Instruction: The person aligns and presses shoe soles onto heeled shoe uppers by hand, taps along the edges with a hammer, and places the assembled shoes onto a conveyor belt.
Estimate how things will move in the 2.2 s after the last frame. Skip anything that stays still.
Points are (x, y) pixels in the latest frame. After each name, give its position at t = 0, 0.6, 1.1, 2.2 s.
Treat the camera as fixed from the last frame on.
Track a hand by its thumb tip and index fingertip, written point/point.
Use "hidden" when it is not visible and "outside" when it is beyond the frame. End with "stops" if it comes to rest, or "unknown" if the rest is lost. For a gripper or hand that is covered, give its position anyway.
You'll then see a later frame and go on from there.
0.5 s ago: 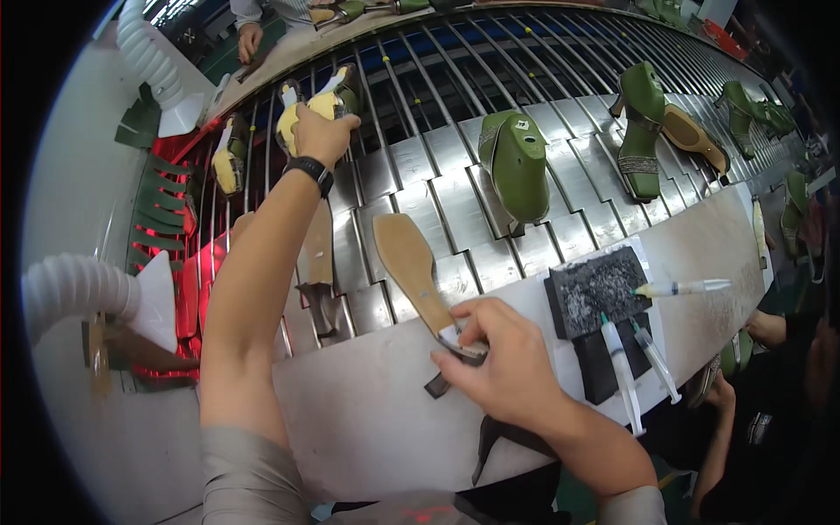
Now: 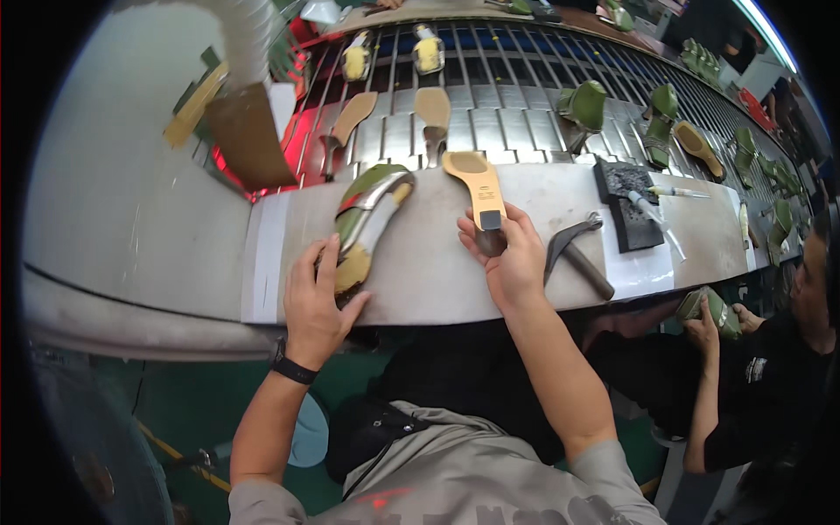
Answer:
green shoe upper on last with silver straps: (367, 223) (362, 243) (405, 278) (409, 281)
tan shoe sole with block heel: (480, 194) (466, 198) (449, 213) (449, 213)
left hand: (351, 283)/(323, 227) (349, 304)/(325, 284) (386, 343)/(393, 335) (408, 353)/(392, 335)
right hand: (506, 209)/(501, 194) (486, 201)/(480, 208) (430, 341)/(429, 327) (438, 348)/(440, 335)

